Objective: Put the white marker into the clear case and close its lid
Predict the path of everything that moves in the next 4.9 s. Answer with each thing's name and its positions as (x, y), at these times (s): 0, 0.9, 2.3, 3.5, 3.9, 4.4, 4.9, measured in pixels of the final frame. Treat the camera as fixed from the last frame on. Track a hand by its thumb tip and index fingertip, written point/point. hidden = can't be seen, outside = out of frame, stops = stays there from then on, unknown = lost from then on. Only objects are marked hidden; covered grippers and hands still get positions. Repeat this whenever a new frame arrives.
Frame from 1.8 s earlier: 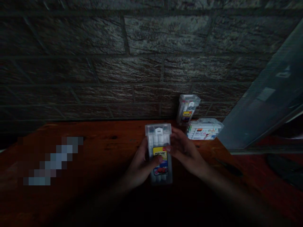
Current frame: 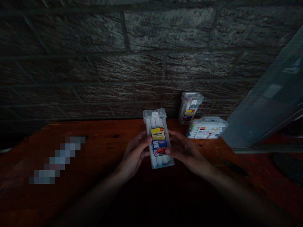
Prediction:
left hand: (152, 136)/(156, 132) (161, 149)/(160, 134) (158, 143)/(161, 134) (157, 142)/(157, 132) (151, 136)/(157, 132) (150, 137)/(163, 136) (160, 149)/(162, 136)
right hand: (165, 150)/(163, 132) (162, 161)/(161, 137) (166, 152)/(162, 136) (167, 147)/(166, 129) (168, 148)/(166, 130) (168, 147)/(164, 131) (161, 161)/(160, 140)

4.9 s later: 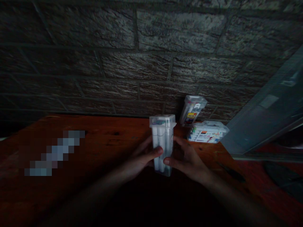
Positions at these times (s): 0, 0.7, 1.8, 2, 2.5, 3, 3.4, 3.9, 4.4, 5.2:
left hand: (162, 150)/(164, 137) (151, 136)/(163, 138) (164, 149)/(166, 140) (165, 151)/(167, 140) (160, 145)/(166, 136) (161, 146)/(163, 136) (165, 150)/(164, 134) (158, 142)/(164, 138) (159, 142)/(161, 139) (162, 145)/(161, 139)
right hand: (163, 161)/(162, 141) (177, 148)/(168, 133) (164, 161)/(162, 142) (164, 160)/(163, 143) (166, 156)/(167, 138) (168, 155)/(167, 135) (169, 154)/(166, 132) (174, 152)/(165, 140) (172, 146)/(162, 144) (168, 153)/(164, 143)

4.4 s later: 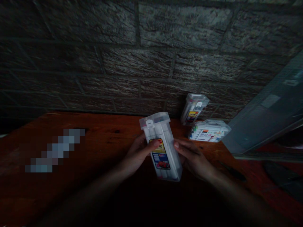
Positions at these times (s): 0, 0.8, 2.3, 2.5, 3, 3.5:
clear plastic marker case: (161, 147) (165, 145) (168, 138) (168, 138) (170, 139) (171, 139)
left hand: (160, 141)/(162, 137) (163, 143)/(162, 137) (168, 157)/(161, 137) stops
right hand: (173, 145)/(164, 142) (169, 151)/(165, 141) (169, 156)/(167, 139) (169, 156)/(167, 139) (169, 156)/(168, 140) (177, 156)/(173, 135)

